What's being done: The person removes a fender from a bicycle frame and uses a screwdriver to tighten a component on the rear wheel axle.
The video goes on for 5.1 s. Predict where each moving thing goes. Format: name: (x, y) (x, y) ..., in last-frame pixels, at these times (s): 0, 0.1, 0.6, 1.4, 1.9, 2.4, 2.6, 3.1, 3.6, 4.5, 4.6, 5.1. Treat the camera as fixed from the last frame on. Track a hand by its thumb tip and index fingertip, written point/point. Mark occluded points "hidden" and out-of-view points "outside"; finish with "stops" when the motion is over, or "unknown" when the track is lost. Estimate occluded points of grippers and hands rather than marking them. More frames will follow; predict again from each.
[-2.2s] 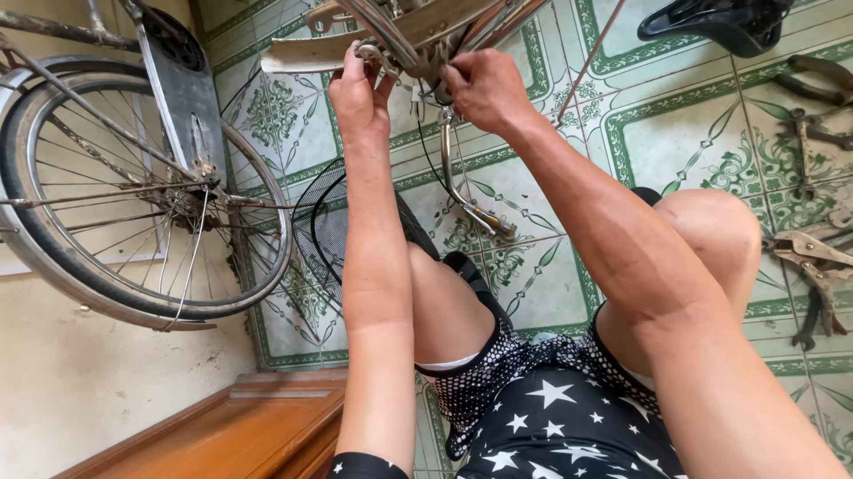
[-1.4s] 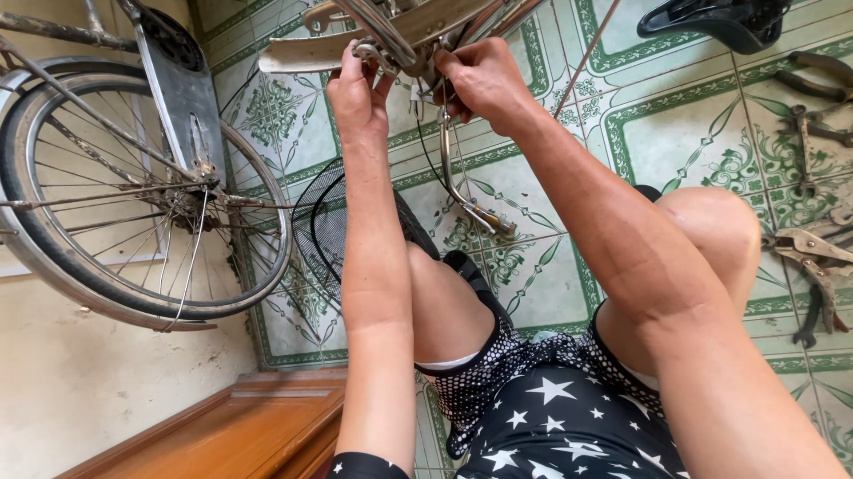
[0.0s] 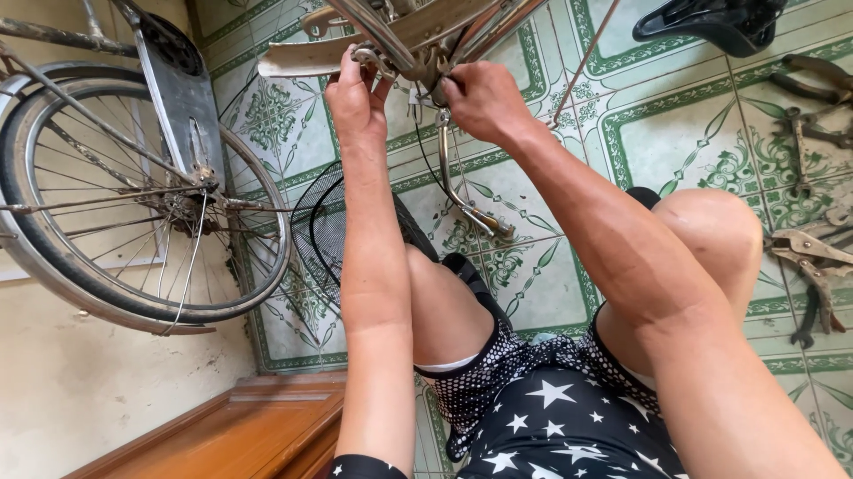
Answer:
small open-end wrench: (441, 67) (441, 66) (442, 88) (439, 60) (438, 62) (439, 90) (440, 93) (438, 56) (441, 67) (449, 79) (446, 66) (447, 65)
right hand: (445, 82)/(448, 95) (441, 74)/(440, 97) (441, 59)/(434, 83) (436, 61)/(434, 82) (439, 72)/(440, 87) (437, 55)/(434, 83) (436, 55)/(431, 81) (437, 58)/(436, 79) (439, 83)/(440, 100) (444, 50)/(438, 80) (445, 53)/(440, 82) (447, 68)/(448, 79)

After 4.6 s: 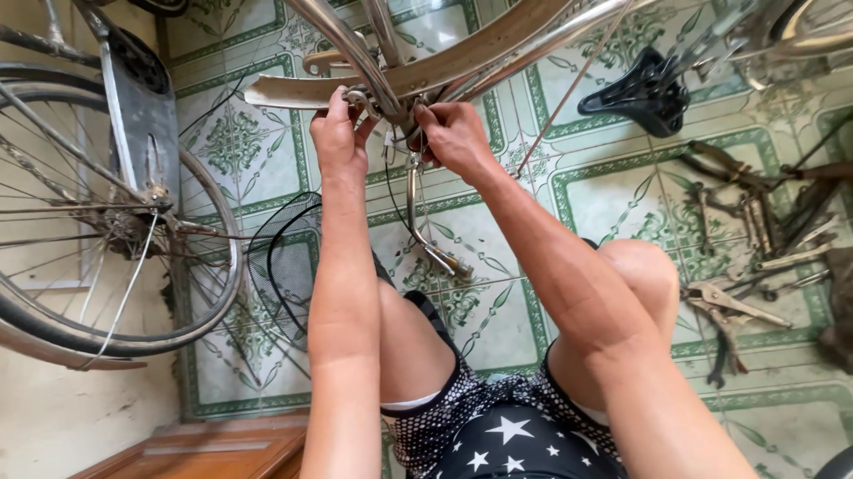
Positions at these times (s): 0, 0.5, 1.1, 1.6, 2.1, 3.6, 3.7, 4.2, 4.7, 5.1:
small open-end wrench: (417, 117) (416, 116) (420, 126) (415, 128) (414, 109) (417, 110) (419, 105) (416, 113) (420, 133) (420, 138)

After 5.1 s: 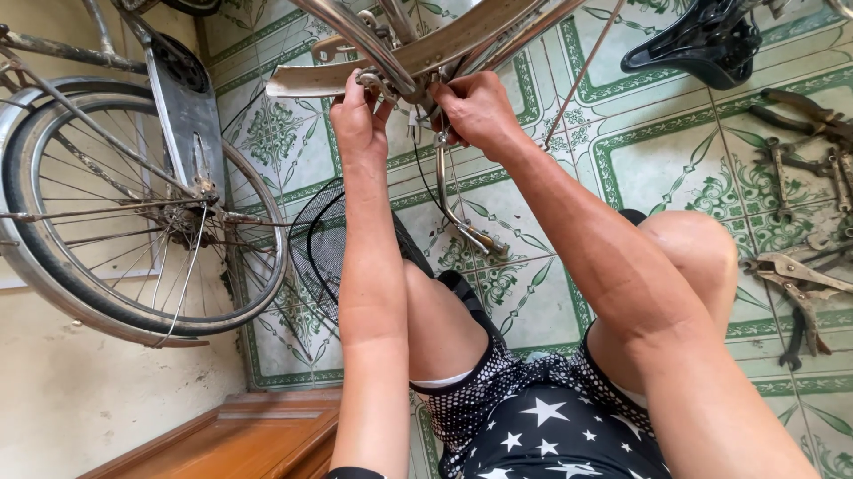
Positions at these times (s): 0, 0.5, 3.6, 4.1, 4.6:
right hand: (432, 83)/(433, 111) (436, 91)/(433, 108) (442, 80)/(443, 94) stops

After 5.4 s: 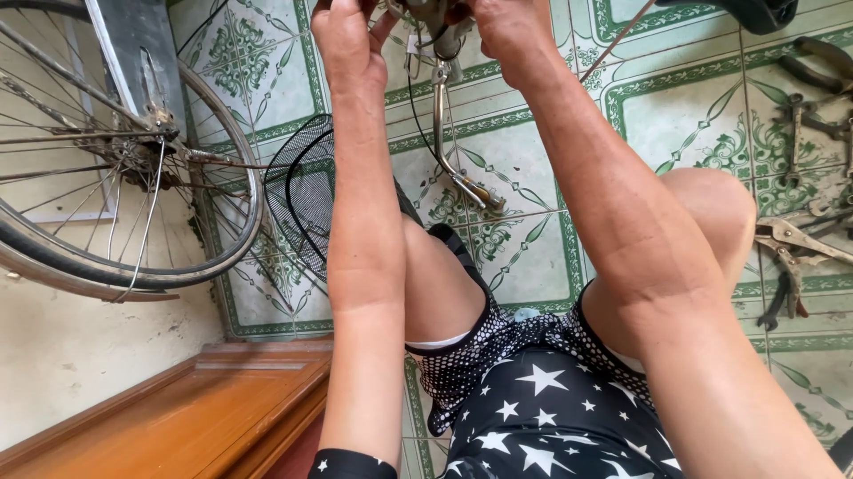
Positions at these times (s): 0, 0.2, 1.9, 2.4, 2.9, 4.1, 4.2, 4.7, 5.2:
small open-end wrench: hidden hidden hidden hidden hidden (454, 110) (440, 168) (381, 220) (399, 216)
right hand: outside/(468, 11) outside/(459, 12) (475, 4)/(488, 34) (471, 7)/(489, 34) outside/(454, 17) (453, 134)/(453, 122) (440, 179)/(439, 168) (384, 227)/(384, 219) (398, 221)/(409, 215)

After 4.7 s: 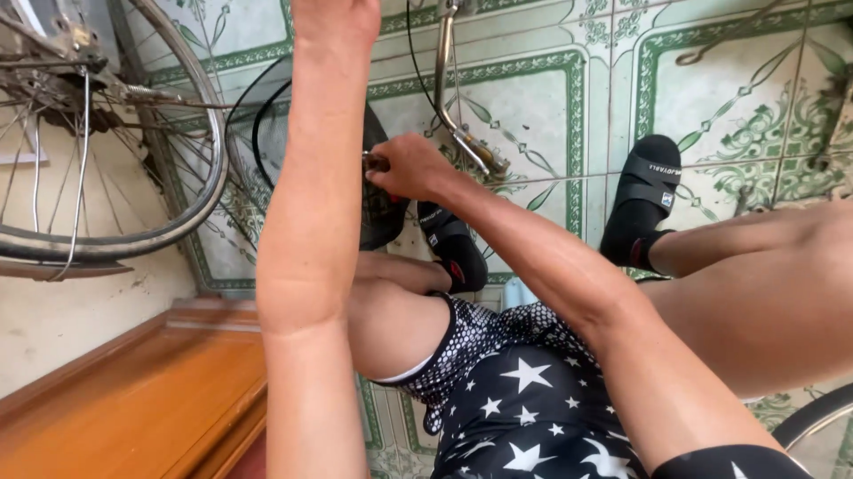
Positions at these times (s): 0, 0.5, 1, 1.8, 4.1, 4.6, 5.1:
small open-end wrench: (372, 160) (395, 159) (638, 16) outside hidden hidden hidden
right hand: (376, 169)/(376, 158) (394, 165)/(407, 156) (631, 15)/(631, 19) outside unknown

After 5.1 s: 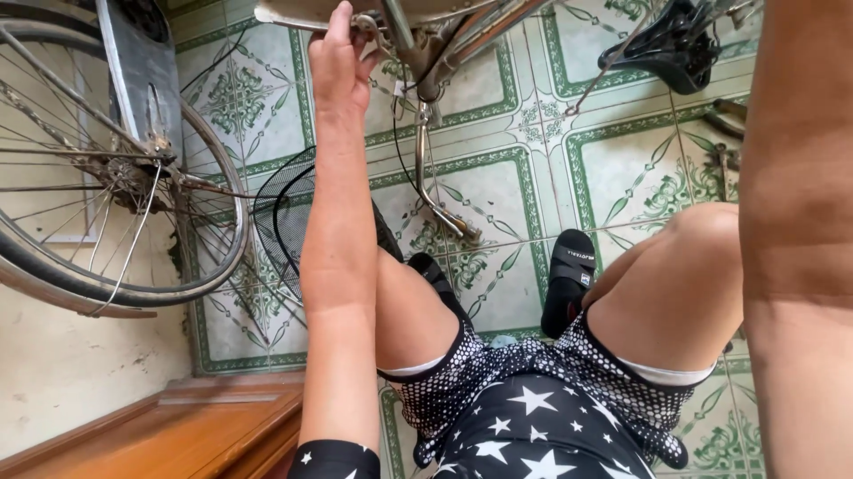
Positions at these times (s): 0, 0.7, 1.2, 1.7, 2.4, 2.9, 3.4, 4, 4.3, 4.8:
curved metal bicycle fender: (440, 8) outside outside outside (696, 207) (606, 238) (599, 194) (544, 190) (535, 181) (556, 155)
small open-end wrench: hidden hidden hidden hidden hidden (661, 293) (665, 291) (575, 239) (575, 245) (612, 253)
left hand: (341, 7)/(356, 8) outside outside (358, 38)/(350, 46) (556, 176)/(621, 201) (573, 260)/(612, 262) (579, 253)/(606, 232) (524, 231)/(550, 226) (501, 223)/(531, 225) (505, 206)/(525, 196)
right hand: (786, 74)/(802, 88) outside unknown

